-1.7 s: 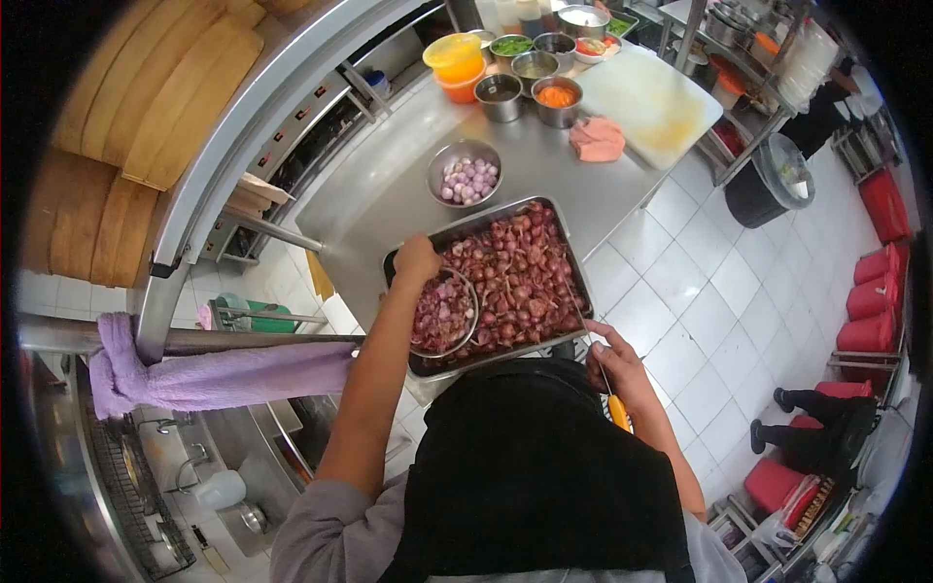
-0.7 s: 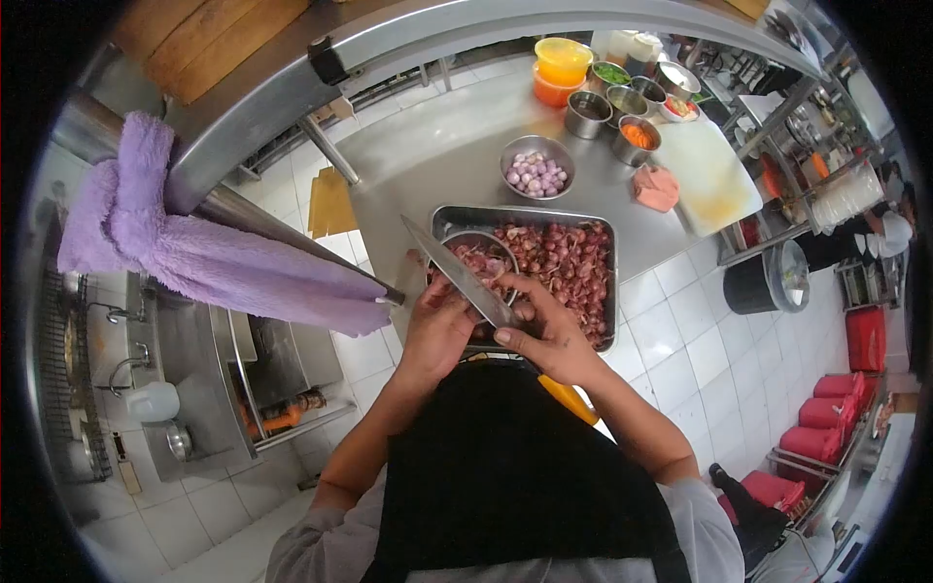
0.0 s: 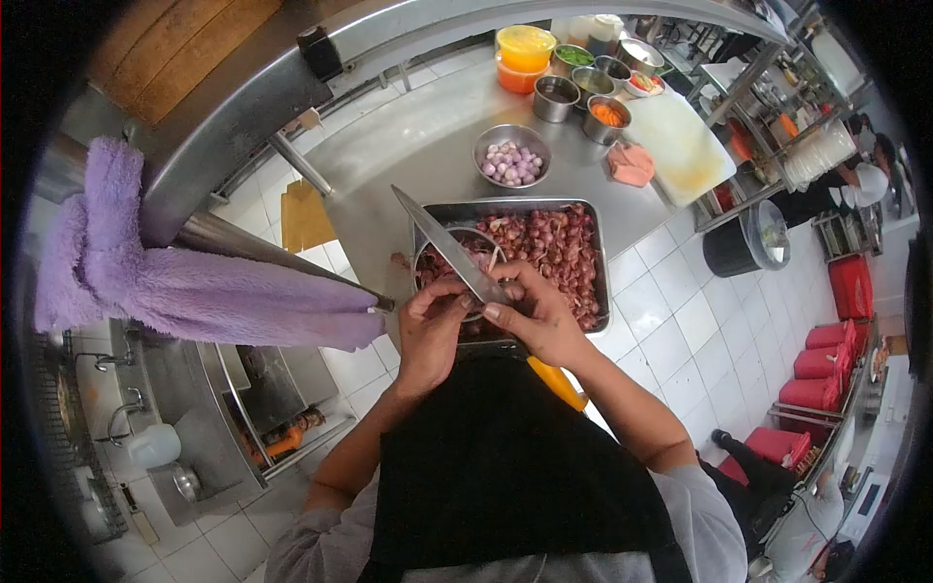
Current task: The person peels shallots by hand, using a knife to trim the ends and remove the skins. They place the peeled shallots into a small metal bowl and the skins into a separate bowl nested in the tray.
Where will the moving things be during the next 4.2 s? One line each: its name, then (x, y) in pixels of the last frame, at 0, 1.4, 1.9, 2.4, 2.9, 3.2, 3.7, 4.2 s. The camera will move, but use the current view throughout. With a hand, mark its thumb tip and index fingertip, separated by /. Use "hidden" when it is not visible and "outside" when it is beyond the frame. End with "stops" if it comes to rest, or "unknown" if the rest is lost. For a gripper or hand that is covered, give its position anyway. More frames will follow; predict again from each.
knife with yellow handle: (485, 289) (497, 289) (504, 295) (512, 298) (602, 298) (577, 337) (479, 318) (484, 311)
small purple shallot: (465, 299) (473, 289) (444, 284) (441, 285) (455, 281) (464, 278) hidden hidden
left hand: (468, 299)/(468, 278) (462, 293)/(465, 274) (444, 285)/(445, 270) (456, 284)/(449, 281) (516, 248)/(519, 247) (468, 283)/(478, 274) (455, 299)/(450, 275) (470, 301)/(469, 280)
right hand: (489, 314)/(490, 280) (500, 280)/(497, 286) (497, 275)/(494, 282) (507, 280)/(492, 278) (608, 278)/(584, 267) (566, 304)/(559, 281) (484, 345)/(483, 283) (488, 336)/(498, 293)

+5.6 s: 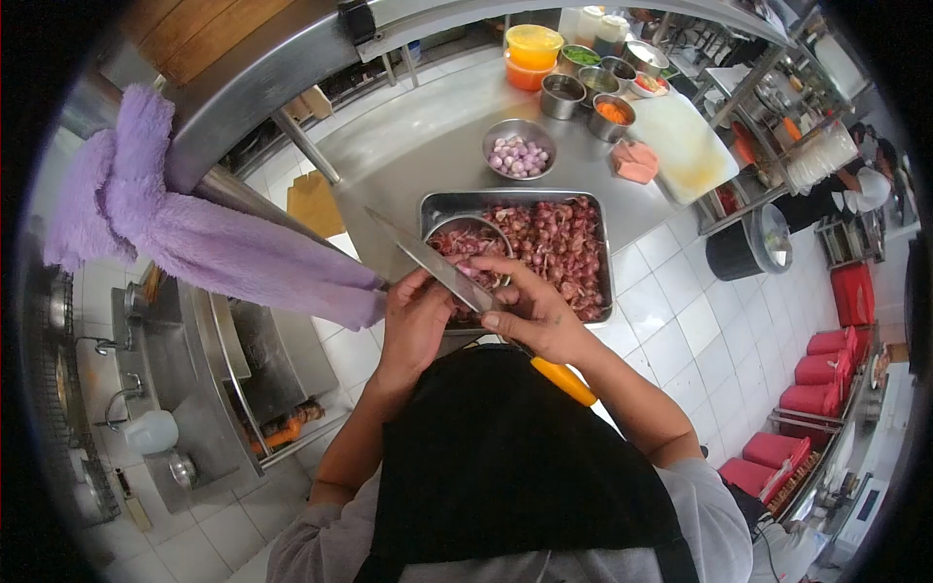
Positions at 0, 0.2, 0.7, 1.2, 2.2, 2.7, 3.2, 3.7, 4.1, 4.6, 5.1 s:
knife with yellow handle: (480, 300) (481, 302) (494, 297) (495, 295) (501, 291) (506, 285) (497, 290) (508, 282) (528, 267) (514, 291) (523, 279)
small purple shallot: (452, 287) (457, 284) (462, 287) (463, 281) (469, 268) (472, 265) (473, 259) (473, 260) (476, 262) (490, 263) (483, 270)
left hand: (448, 276)/(457, 257) (452, 282)/(459, 259) (465, 288)/(471, 266) (456, 280)/(462, 260) (456, 274)/(468, 249) (468, 274)/(473, 245) (458, 264)/(463, 242) (464, 268)/(469, 246) (466, 266)/(473, 246) (478, 267)/(476, 247) (473, 274)/(477, 254)
right hand: (487, 321)/(477, 265) (489, 327)/(482, 262) (503, 316)/(490, 275) (506, 309)/(489, 266) (519, 303)/(487, 264) (523, 291)/(491, 262) (507, 305)/(491, 252) (522, 291)/(493, 256) (545, 270)/(516, 244) (514, 301)/(503, 248) (534, 282)/(504, 257)

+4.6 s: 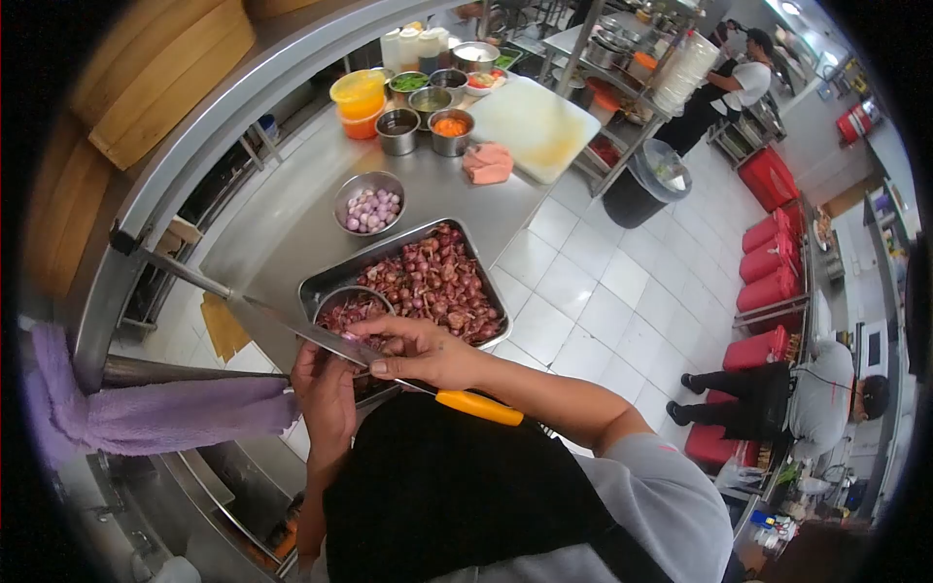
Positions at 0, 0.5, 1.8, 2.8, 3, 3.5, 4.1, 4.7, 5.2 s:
knife with yellow handle: (372, 361) (378, 346) (364, 359) (354, 387) (355, 386) (370, 366) (383, 358) (393, 340) (412, 336)
small purple shallot: (350, 340) (345, 350) (332, 349) (331, 361) (329, 361) (331, 352) (330, 344) (321, 375) (318, 350)
left hand: (340, 349)/(334, 330) (338, 356)/(335, 337) (325, 355)/(316, 343) (329, 367)/(317, 349) (330, 371)/(316, 353) (332, 357)/(322, 339) (330, 353)/(319, 337) (317, 364)/(319, 348) (306, 335)/(308, 325)
right hand: (373, 371)/(349, 325) (384, 347)/(358, 331) (373, 359)/(345, 338) (370, 408)/(337, 348) (371, 404)/(336, 354) (381, 375)/(352, 331) (382, 359)/(352, 325) (391, 344)/(371, 305) (407, 328)/(391, 310)

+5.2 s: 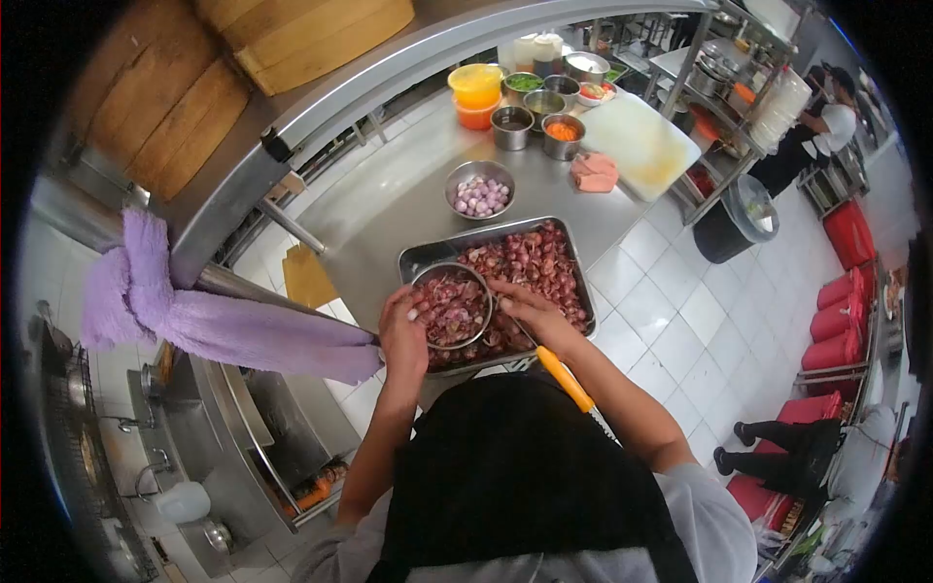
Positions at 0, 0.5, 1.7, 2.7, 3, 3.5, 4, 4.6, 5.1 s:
knife with yellow handle: (509, 316) (603, 337) (622, 347) (609, 377) (614, 398) (596, 404) (578, 399) (486, 339) (451, 338)
round reddish shallot: hidden hidden hidden hidden hidden hidden (524, 237) (459, 316) (455, 320)
left hand: (404, 297)/(407, 287) (463, 220)/(455, 216) (530, 252)/(511, 252) (488, 233)/(489, 217) (524, 245)/(534, 238) (529, 251)/(524, 237) (522, 243)/(523, 227) (458, 313)/(466, 289) (443, 315)/(446, 288)
right hand: (507, 307)/(493, 289) (602, 311)/(584, 302) (625, 331)/(607, 322) (611, 353)/(594, 344) (621, 382)/(604, 372) (601, 374)/(590, 364) (584, 366)/(573, 359) (483, 361)/(494, 313) (449, 366)/(467, 303)

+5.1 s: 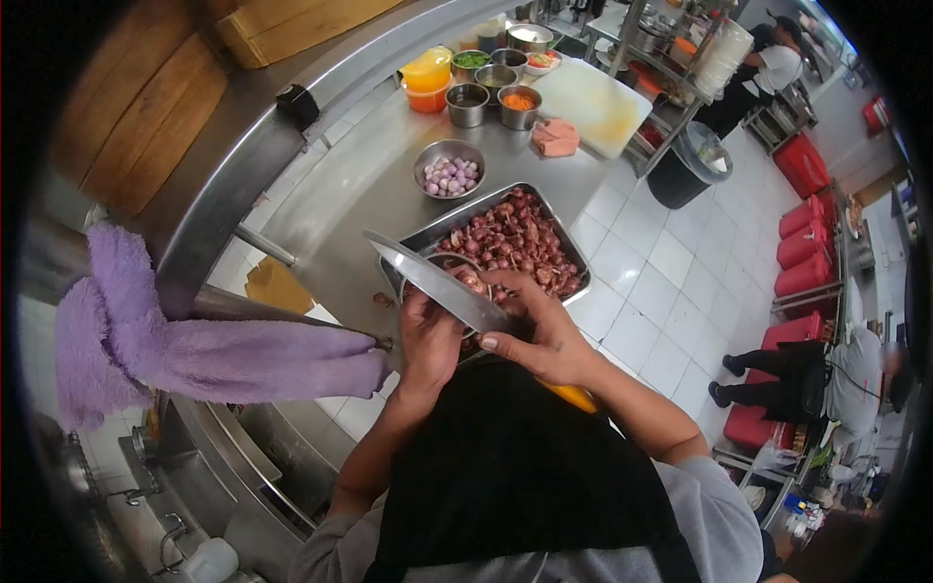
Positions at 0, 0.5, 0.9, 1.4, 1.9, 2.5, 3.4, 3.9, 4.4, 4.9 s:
knife with yellow handle: (481, 313) (464, 301) (480, 307) (489, 298) (483, 301) (474, 311) (450, 317) (466, 302) (481, 304) (480, 314)
round reddish shallot: (471, 297) (468, 302) (466, 306) (438, 284) (430, 281) (435, 294) (440, 296) (443, 296) (426, 294) (418, 290)
left hand: (463, 294)/(458, 266) (464, 319)/(464, 291) (460, 308)/(464, 281) (430, 292)/(434, 275) (428, 287)/(427, 265) (428, 300)/(437, 279) (426, 304)/(425, 284) (429, 299)/(439, 280) (411, 295)/(424, 275) (410, 293)/(413, 273)
right hand: (487, 343)/(488, 275) (477, 331)/(490, 295) (480, 313)/(480, 292) (486, 296)/(490, 279) (480, 304)/(482, 279) (475, 320)/(455, 289) (454, 337)/(452, 291) (465, 298)/(464, 295) (471, 281)/(470, 284) (469, 295)/(462, 283)

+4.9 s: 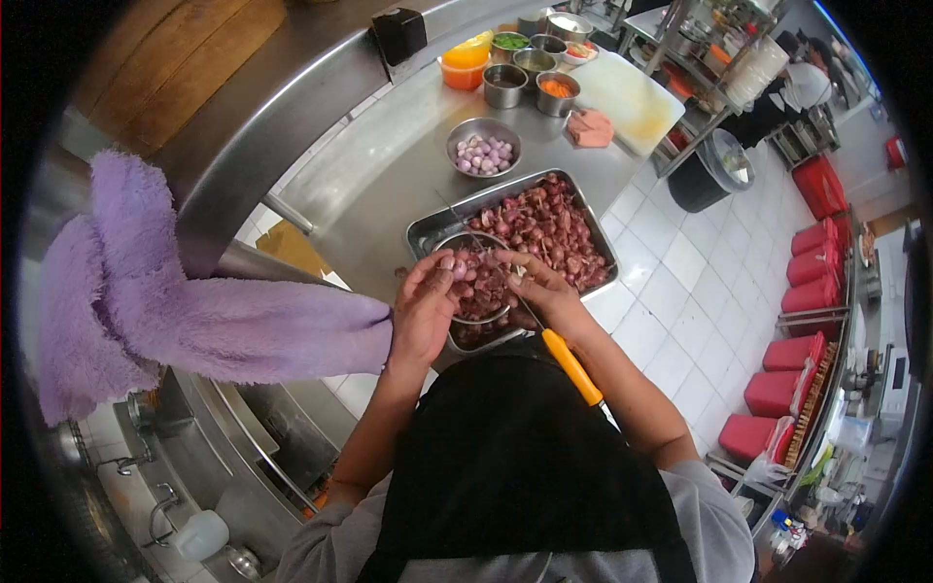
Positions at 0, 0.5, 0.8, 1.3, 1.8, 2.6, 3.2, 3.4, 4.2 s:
knife with yellow handle: (519, 297) (494, 301) (487, 305) (491, 304) (512, 293) (495, 301) (537, 295) (517, 295) (497, 304)
round reddish shallot: (455, 267) (464, 271) (463, 270) (467, 272) (471, 273) (470, 274) (464, 271) (466, 268) (474, 277)
left hand: (446, 269)/(450, 249) (458, 279)/(460, 253) (458, 280)/(456, 252) (472, 293)/(465, 261) (462, 283)/(467, 253) (464, 284)/(464, 255) (457, 273)/(462, 253) (462, 277)/(468, 254) (468, 281)/(473, 257)
right hand: (510, 277)/(501, 264) (500, 310)/(491, 259) (495, 331)/(485, 271) (500, 333)/(494, 278) (522, 292)/(496, 270) (499, 316)/(488, 265) (529, 277)/(506, 252) (520, 299)/(506, 257) (499, 327)/(495, 263)

